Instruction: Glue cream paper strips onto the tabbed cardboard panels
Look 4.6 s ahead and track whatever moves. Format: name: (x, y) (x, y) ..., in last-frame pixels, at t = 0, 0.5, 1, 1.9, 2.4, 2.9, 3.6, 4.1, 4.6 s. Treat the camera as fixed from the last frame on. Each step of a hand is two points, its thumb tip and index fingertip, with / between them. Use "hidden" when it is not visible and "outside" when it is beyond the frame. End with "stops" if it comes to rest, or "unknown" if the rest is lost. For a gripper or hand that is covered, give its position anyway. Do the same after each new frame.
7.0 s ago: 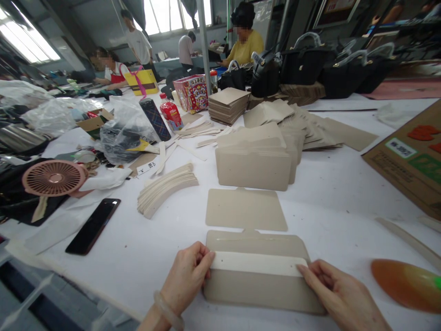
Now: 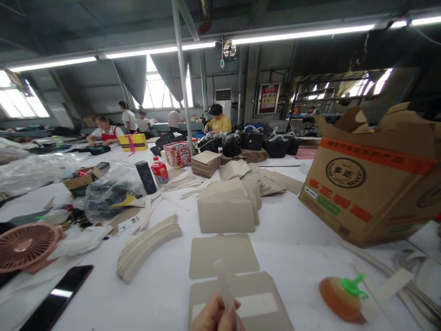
narrow cream paper strip: hidden hidden (234, 285) (231, 274) (230, 276) (232, 279) (231, 278) (229, 279) (231, 275)

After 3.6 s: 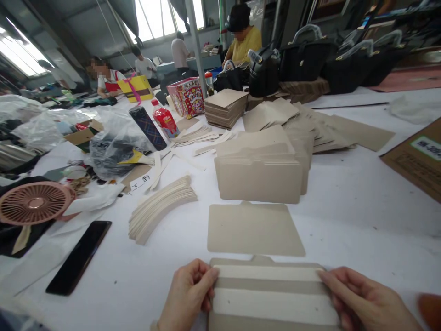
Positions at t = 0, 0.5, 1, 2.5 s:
narrow cream paper strip: (267, 273) (264, 273) (271, 276) (270, 287)
right hand: (317, 270)/(334, 299) (321, 269)/(330, 288) (333, 284)/(305, 276) unknown

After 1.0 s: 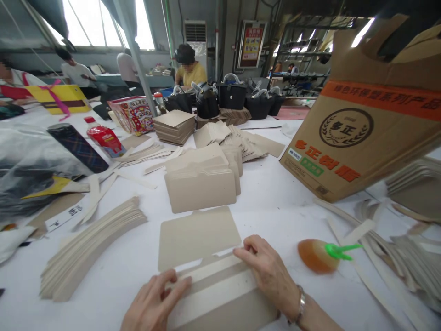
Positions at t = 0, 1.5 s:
left hand: (166, 301)/(186, 282) (147, 248)/(137, 231)

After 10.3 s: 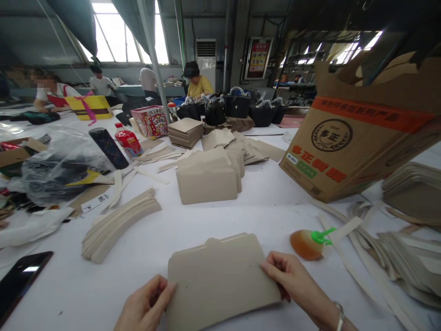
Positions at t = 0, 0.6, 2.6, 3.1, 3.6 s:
tabbed cardboard panel: (222, 280) (216, 273) stops
amber glue bottle with green nozzle: (307, 245) (307, 245) (311, 246) (363, 269) (305, 275)
right hand: (259, 260)/(271, 276) (252, 252)/(262, 264) (302, 246)/(312, 242) (365, 273)/(357, 252) (314, 275)/(313, 251)

